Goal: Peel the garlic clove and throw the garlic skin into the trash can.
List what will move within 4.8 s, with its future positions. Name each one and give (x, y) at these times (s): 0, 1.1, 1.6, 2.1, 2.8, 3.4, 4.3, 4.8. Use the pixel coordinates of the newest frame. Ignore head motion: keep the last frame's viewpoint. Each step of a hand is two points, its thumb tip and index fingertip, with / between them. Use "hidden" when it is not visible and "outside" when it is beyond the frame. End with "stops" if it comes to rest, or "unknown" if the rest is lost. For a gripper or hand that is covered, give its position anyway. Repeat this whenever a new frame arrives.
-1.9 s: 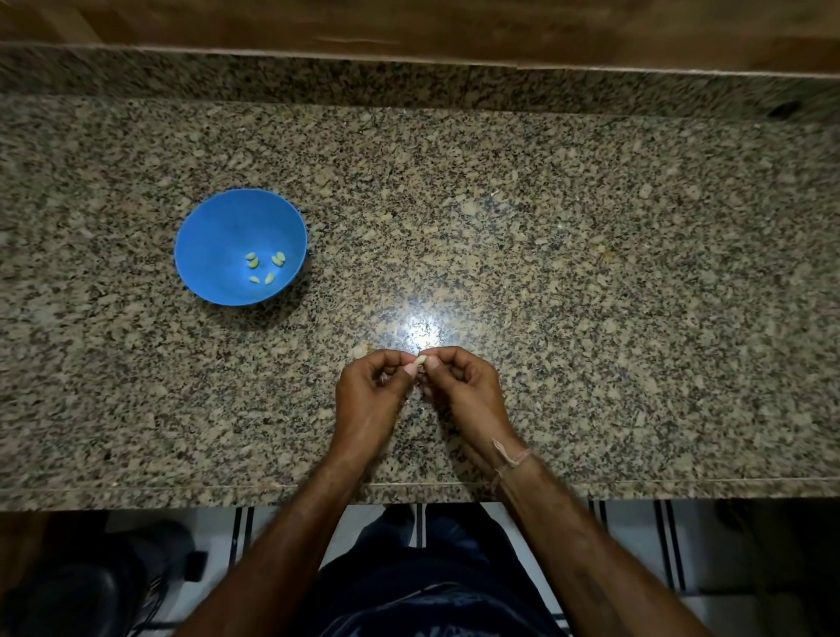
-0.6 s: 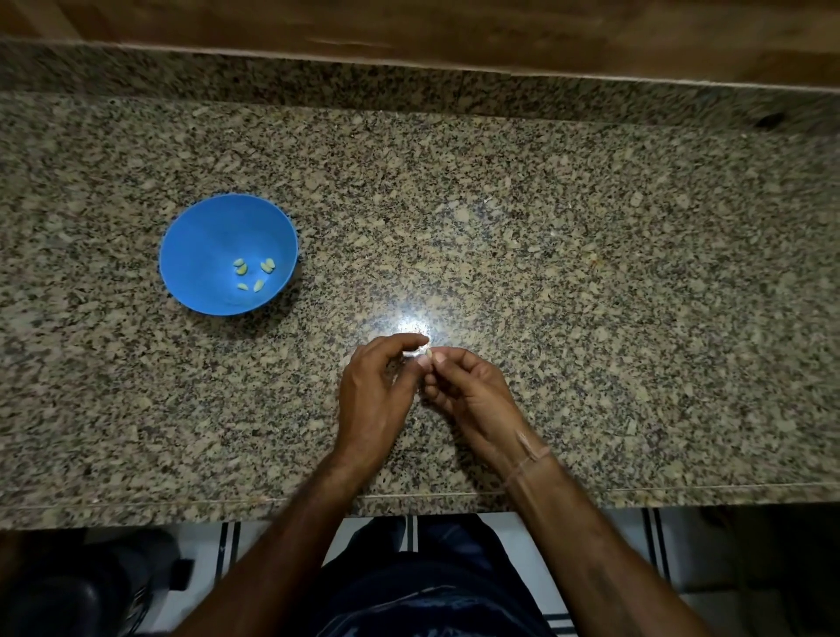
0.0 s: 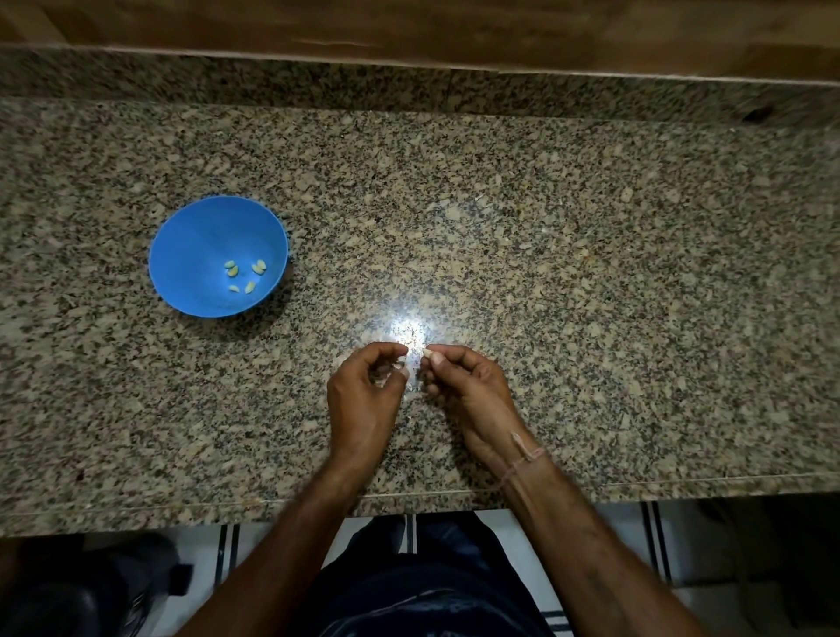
small pale garlic clove: (428, 355) (331, 393) hidden hidden hidden hidden hidden hidden
papery garlic skin scraps: hidden hidden hidden (379, 399) (378, 405) (382, 404) (367, 419) (245, 529)
left hand: (405, 368)/(405, 351) (328, 395)/(331, 389) (383, 403)/(381, 393) (359, 400)/(374, 403) (373, 405)/(376, 411) (375, 407)/(379, 410) (367, 421)/(366, 425) (237, 535)/(233, 535)
right hand: (431, 363)/(426, 354) (431, 386)/(423, 363) (448, 402)/(442, 367) (430, 403)/(423, 364) (390, 392)/(370, 361) (404, 377)/(388, 356) (415, 399)/(407, 409) (252, 520)/(251, 535)

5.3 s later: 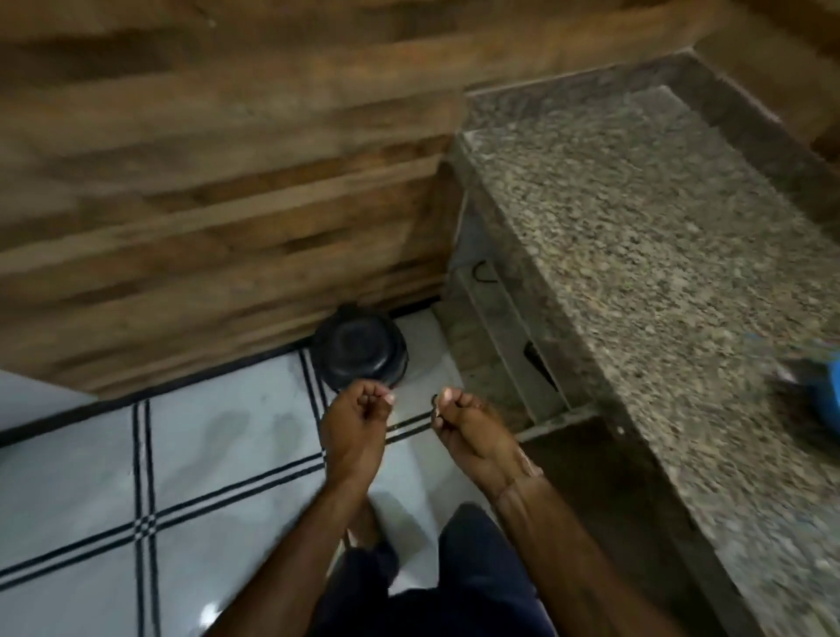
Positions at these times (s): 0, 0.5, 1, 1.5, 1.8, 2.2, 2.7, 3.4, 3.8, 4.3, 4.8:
small pale garlic clove: hidden hidden hidden hidden hidden hidden hidden hidden hidden (781, 550) outside
papery garlic skin scraps: (412, 399) (314, 351) hidden hidden hidden hidden hidden hidden hidden hidden hidden
left hand: (389, 397)/(391, 398) (287, 357)/(286, 357) (333, 349)/(334, 350) (348, 352)/(342, 349) (348, 333)/(350, 339) (346, 324)/(355, 332) (349, 312)/(342, 307) (629, 419)/(631, 384) (806, 532)/(806, 501) (818, 560)/(831, 560) outside
right hand: (439, 401)/(440, 403) (342, 345)/(335, 341) (359, 352)/(354, 348) (364, 350)/(360, 348) (379, 341)/(364, 345) (351, 326)/(349, 331) (367, 312)/(362, 313) (653, 438)/(643, 422) outside outside (829, 552)/outside

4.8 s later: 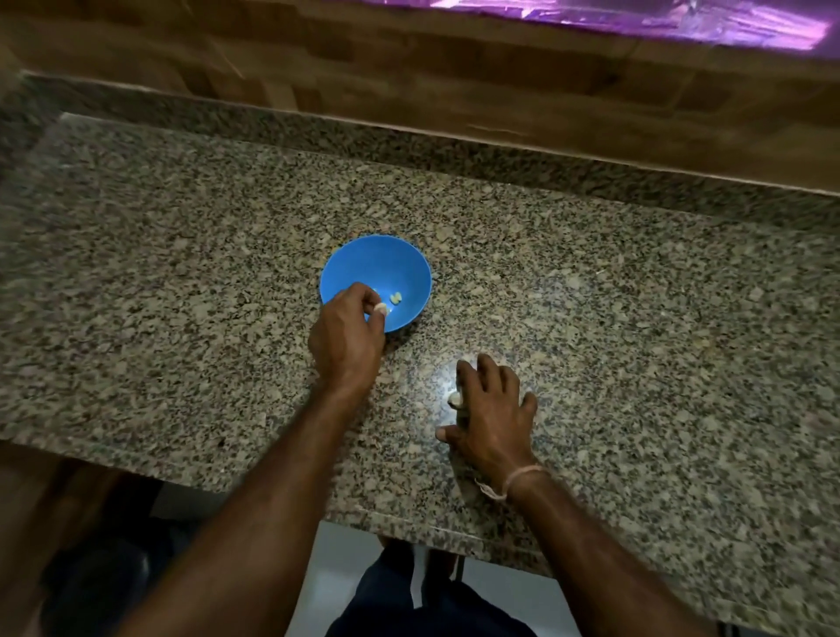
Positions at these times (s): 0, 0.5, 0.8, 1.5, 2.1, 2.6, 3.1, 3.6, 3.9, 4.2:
partial garlic bulb: (457, 399) (459, 404) (455, 393) (488, 402) (495, 396) (488, 397) (489, 406) (486, 415) (480, 410) (439, 394)
left hand: (381, 305)/(374, 301) (456, 411)/(469, 386) (456, 395)/(463, 385) (485, 405)/(493, 394) (492, 393)/(490, 385) (488, 397)/(486, 389) (492, 406)/(486, 395) (495, 419)/(489, 412) (489, 412)/(481, 405) (452, 392)/(444, 389)
right hand: (436, 424)/(464, 355) (448, 416)/(474, 359) (470, 412)/(481, 373) (502, 406)/(500, 393) (505, 413)/(508, 391) (500, 408)/(498, 393) (497, 409)/(494, 404) (497, 420)/(495, 415) (490, 414)/(489, 412) (488, 424)/(490, 427)

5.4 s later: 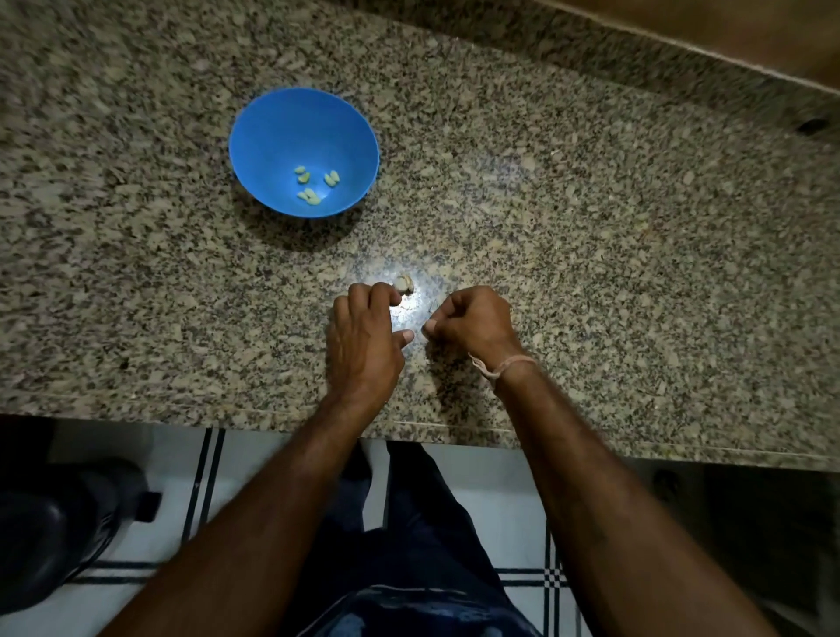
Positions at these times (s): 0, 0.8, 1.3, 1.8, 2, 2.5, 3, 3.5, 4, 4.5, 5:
small pale garlic clove: (427, 328) (426, 324) (425, 322) (440, 329) (449, 322) (462, 321) (475, 315) (484, 300) (476, 313) stops
left hand: (408, 333)/(395, 301) (404, 344)/(381, 297) (414, 338)/(407, 312) (435, 327)/(432, 337) (446, 328)/(440, 341) (462, 321)/(462, 328) (472, 315)/(478, 317) (456, 326)/(462, 328) (477, 309)/(477, 304) (473, 302)/(469, 305) (465, 312)/(462, 315)
right hand: (429, 332)/(437, 331) (441, 323)/(436, 321) (427, 318)/(430, 322) (441, 319)/(440, 348) (455, 315)/(459, 348) (467, 321)/(467, 321) (481, 311)/(479, 311) (483, 306)/(477, 300) (479, 316)/(469, 315) (481, 310)/(477, 303) (478, 312)/(475, 303)

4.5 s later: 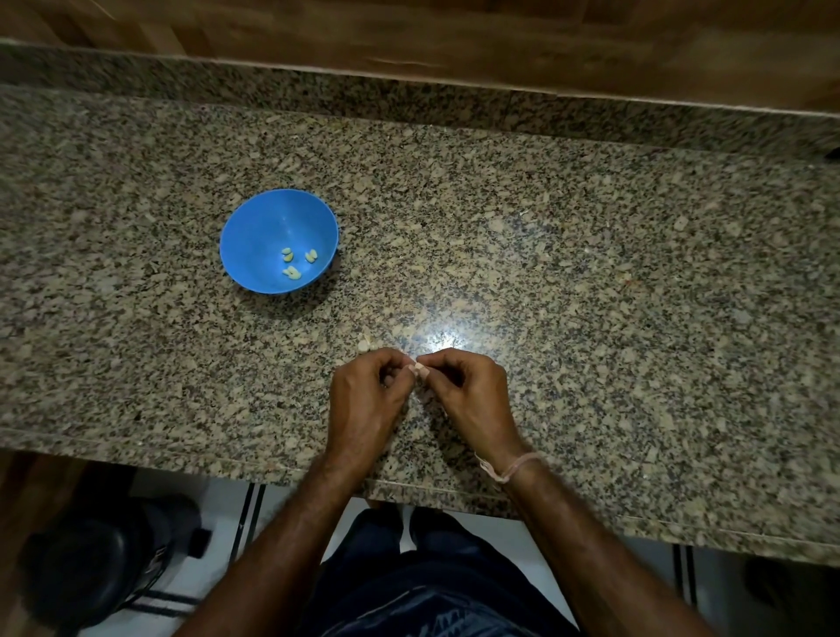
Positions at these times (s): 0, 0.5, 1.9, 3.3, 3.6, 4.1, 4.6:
small pale garlic clove: (419, 368) (421, 370) (423, 373) (394, 376) (390, 372) (403, 382) (411, 375)
left hand: (412, 363)/(411, 365) (410, 371)/(406, 374) (415, 362)/(427, 369) (396, 373)/(388, 401) (385, 366)/(394, 401) (400, 369)/(392, 398) (405, 374)/(407, 376)
right hand: (421, 370)/(419, 363) (425, 371)/(423, 363) (425, 374)/(428, 378) (400, 370)/(406, 398) (395, 370)/(392, 398) (406, 374)/(402, 399) (413, 377)/(415, 372)

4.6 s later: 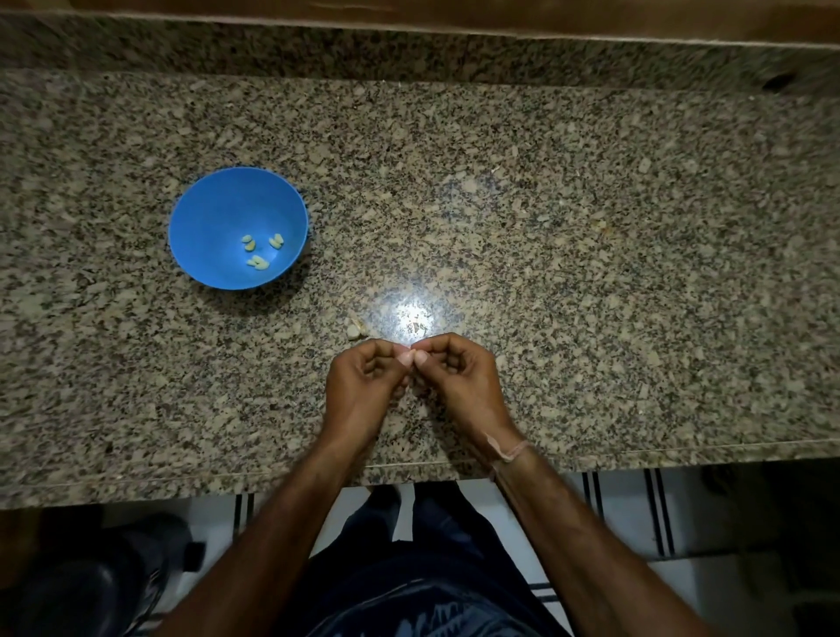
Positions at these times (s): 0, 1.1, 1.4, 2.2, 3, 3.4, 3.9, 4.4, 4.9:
left hand: (407, 354)/(408, 356) (406, 370)/(407, 366) (406, 373)/(409, 369) (410, 366)/(405, 359) (391, 355)/(398, 362) (385, 349)/(390, 352) (385, 346)/(390, 351) (384, 357)/(390, 349) (404, 350)/(405, 349)

